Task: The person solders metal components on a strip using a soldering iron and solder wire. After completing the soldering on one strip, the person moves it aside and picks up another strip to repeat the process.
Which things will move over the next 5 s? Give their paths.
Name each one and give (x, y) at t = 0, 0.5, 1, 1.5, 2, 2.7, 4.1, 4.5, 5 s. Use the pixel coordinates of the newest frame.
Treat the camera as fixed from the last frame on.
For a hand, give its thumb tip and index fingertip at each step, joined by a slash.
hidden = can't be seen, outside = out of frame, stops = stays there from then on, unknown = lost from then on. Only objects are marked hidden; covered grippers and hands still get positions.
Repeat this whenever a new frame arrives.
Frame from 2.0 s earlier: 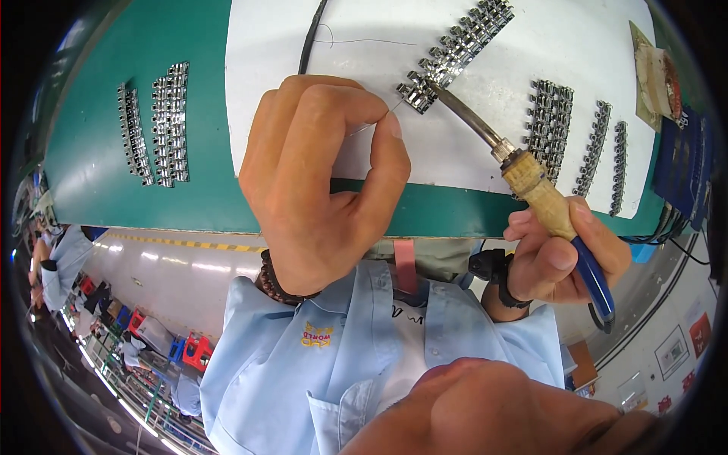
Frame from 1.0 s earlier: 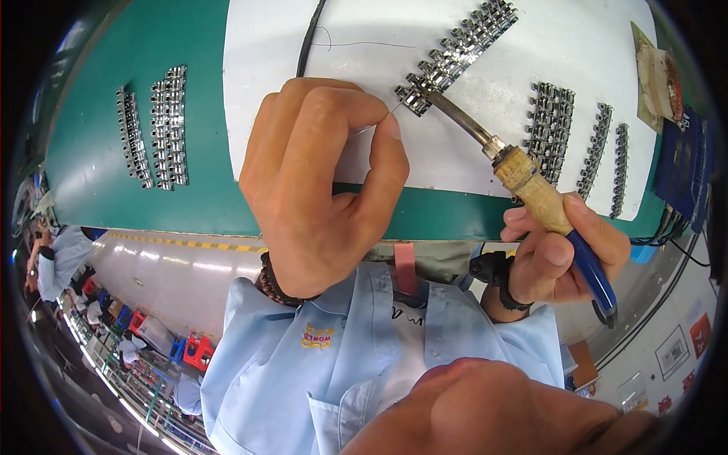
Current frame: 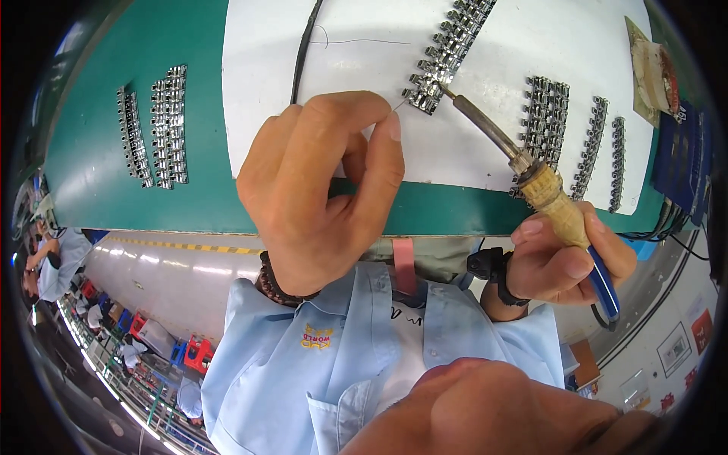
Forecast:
soldering iron with yellowed grip and blue handle: (543, 188) (516, 187) (510, 182) (533, 186) (513, 183) (507, 177) (515, 185) (529, 183) (551, 183)
thin solder wire: (394, 109) (397, 114) (397, 110) (369, 112) (388, 122) (394, 112) (398, 107) (366, 114) (378, 114)
left hand: (383, 123)/(377, 120) (385, 123)/(384, 126) (382, 119)/(382, 118) (368, 119)/(357, 119) (382, 127)/(371, 128) (383, 119)/(377, 121) (386, 115)/(381, 111) (392, 116)/(370, 97) (403, 120)/(384, 91)
right hand: (581, 268)/(592, 212) (541, 273)/(580, 219) (545, 274)/(574, 197) (575, 269)/(593, 210) (556, 276)/(580, 200) (550, 272)/(576, 195) (563, 258)/(574, 198) (561, 264)/(576, 205) (588, 272)/(601, 212)

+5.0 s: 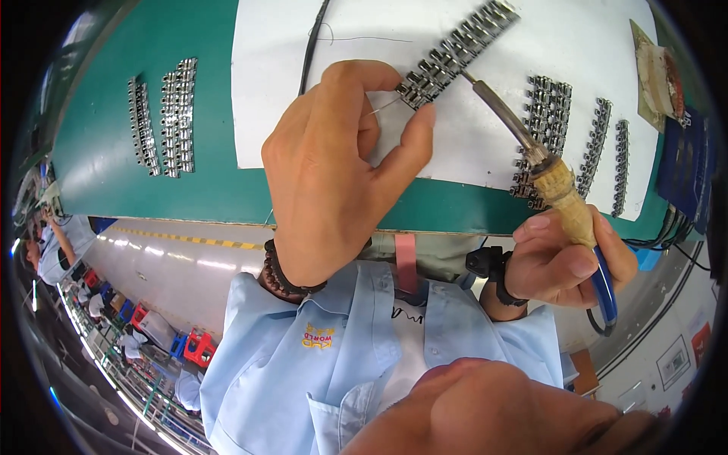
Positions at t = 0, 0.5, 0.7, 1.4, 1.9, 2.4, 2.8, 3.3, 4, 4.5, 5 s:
soldering iron with yellowed grip and blue handle: (553, 180) (562, 180) (562, 180) (572, 182) (587, 181) (596, 184) (610, 183) (608, 186) (623, 173) (612, 168) (633, 163)
thin solder wire: (381, 108) (385, 113) (387, 115) (384, 116) (381, 118) (380, 120) (375, 120) (374, 120) (347, 179) hidden hidden
strip of metal components: (458, 52) (470, 71) (473, 73) (472, 75) (468, 77) (468, 78) (466, 79) (465, 80) (439, 88) (160, 113) (160, 113)
left hand: (406, 114)/(387, 86) (405, 122)/(396, 86) (407, 121)/(399, 85) (404, 122)/(397, 85) (400, 123)/(395, 83) (398, 124)/(392, 87) (393, 123)/(388, 88) (396, 131)/(389, 95) (370, 153)/(344, 106) (146, 162)/(141, 166) (461, 193)/(453, 199)
right hand: (588, 271)/(604, 211) (595, 277)/(612, 214) (595, 273)/(613, 212) (595, 279)/(617, 224) (611, 270)/(625, 216) (613, 276)/(628, 223) (611, 280)/(635, 229) (611, 280)/(632, 231) (633, 257)/(635, 220) (619, 246)/(630, 216) (609, 242)/(623, 209)

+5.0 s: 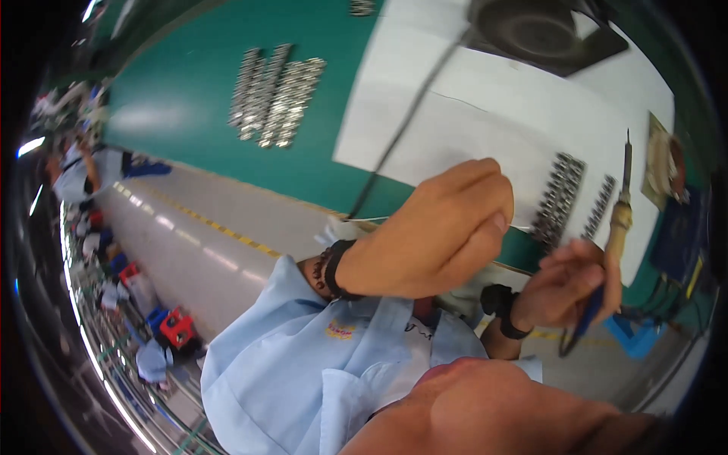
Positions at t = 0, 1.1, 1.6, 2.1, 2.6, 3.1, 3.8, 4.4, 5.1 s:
soldering iron with yellowed grip and blue handle: (621, 218) (641, 240) (648, 248) (590, 209) (611, 222) (648, 262) (639, 232) (612, 214) (582, 218)
thin solder wire: hidden (545, 221) (478, 175) (479, 197) (479, 191) (484, 193) (476, 168) (484, 210) (472, 243)
strip of metal components: (552, 198) (542, 190) (472, 137) (479, 148) stops
strip of metal components: (566, 204) (566, 204) (570, 203) (522, 181) (523, 181) (523, 181) (523, 181) (551, 192) (545, 185)
strip of metal components: (598, 208) (598, 208) (598, 208) (598, 208) (563, 190) stops
strip of metal components: (619, 224) (619, 224) (619, 224) (619, 224) (619, 224) (609, 224) (590, 201) (586, 194) (586, 194)
left hand: (494, 217)/(487, 222) (521, 222)/(530, 201) (440, 181)/(451, 147) (453, 189)/(473, 154) (451, 186)/(473, 153) (444, 186)/(470, 156) (443, 174)/(459, 137) (448, 195)/(452, 195) (438, 243)/(441, 226)
right hand: (597, 279)/(611, 255) (595, 289)/(604, 259) (578, 254)/(594, 263) (507, 235)/(537, 260) (532, 237)/(563, 256) (592, 252)/(608, 271) (566, 230)/(594, 249) (513, 236)/(557, 245) (509, 254)/(523, 247)

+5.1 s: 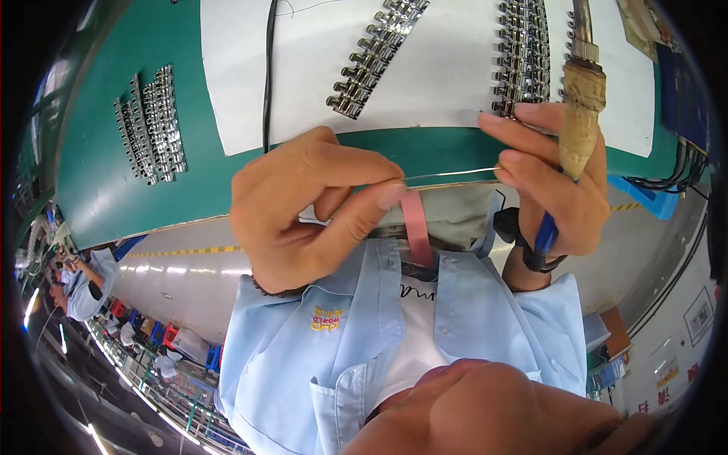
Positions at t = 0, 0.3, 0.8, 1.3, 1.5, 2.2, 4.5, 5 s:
soldering iron with yellowed grip and blue handle: (584, 89) (608, 82) (656, 75) (545, 63) (548, 84) (523, 84) (685, 125) (684, 123)
thin solder wire: (438, 175) (411, 172) (296, 108) (293, 118) (292, 118) (289, 120) (303, 115) (305, 114)
left hand: (391, 193)/(381, 171) (341, 187)/(325, 169) (254, 147)/(233, 168) (259, 139)/(237, 162) (261, 138)/(239, 162) (259, 140)/(238, 160) (260, 145)/(253, 181) unknown
right hand: (498, 169)/(513, 153) (524, 160)/(541, 143) (618, 229)/(636, 119) (597, 198)/(600, 111) (606, 180)/(608, 106) (552, 180)/(590, 121) (694, 171)/(691, 153) (694, 169)/(689, 152)

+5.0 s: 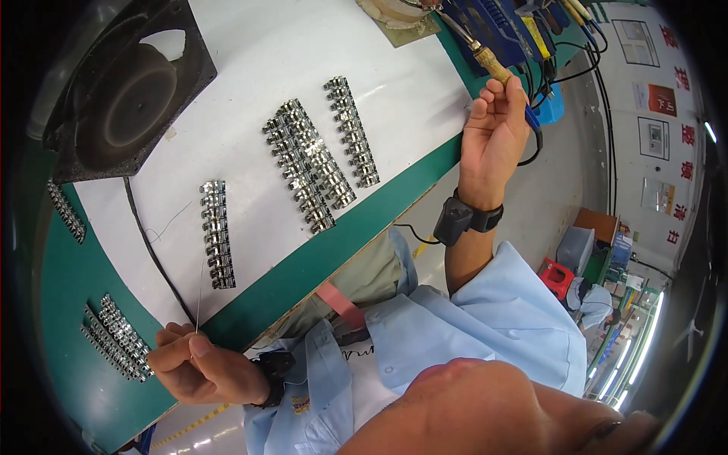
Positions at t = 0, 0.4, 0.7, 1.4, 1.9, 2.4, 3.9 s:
soldering iron with yellowed grip and blue handle: (486, 58) (484, 59) (484, 57) (483, 55) (482, 55) (419, 111) (288, 197)
right hand: (520, 85)/(508, 76) (517, 85)/(507, 75) (520, 87)/(509, 72) (514, 83)/(502, 65) (512, 90)/(507, 70) (468, 153)/(467, 116) (338, 236)/(335, 179)

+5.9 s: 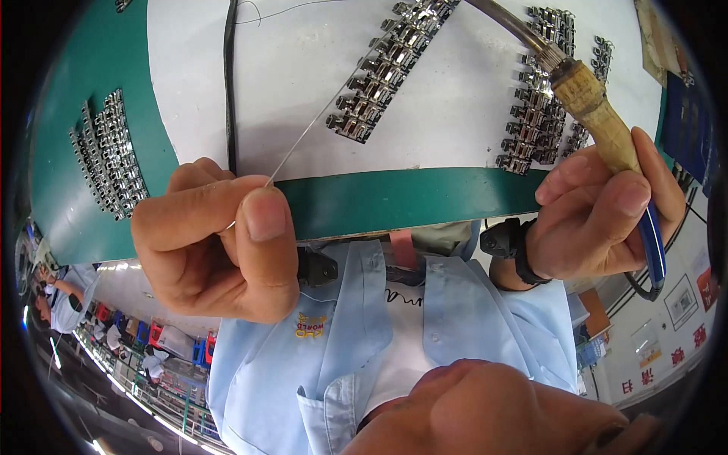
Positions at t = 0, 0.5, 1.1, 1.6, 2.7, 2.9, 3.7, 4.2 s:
soldering iron with yellowed grip and blue handle: (578, 89) (580, 89) (585, 91) (579, 86) (563, 99) (562, 97) (566, 99) (558, 95)
thin solder wire: (303, 136) (301, 131) (304, 140) (305, 137) (303, 140) (306, 133) (305, 136) (317, 117)
left hand: (264, 179)/(229, 198) (265, 176)/(232, 192) (265, 179)/(234, 202) (267, 177)/(236, 198) (270, 178)/(240, 198) (274, 173)/(244, 195) (270, 173)/(242, 199) (289, 156)/(266, 175)
right hand: (646, 202)/(639, 117) (650, 200)/(638, 117) (659, 187)/(646, 122) (653, 170)/(639, 111) (637, 204)/(635, 141) (636, 202)/(634, 137) (643, 193)/(632, 132) (643, 192)/(630, 130)

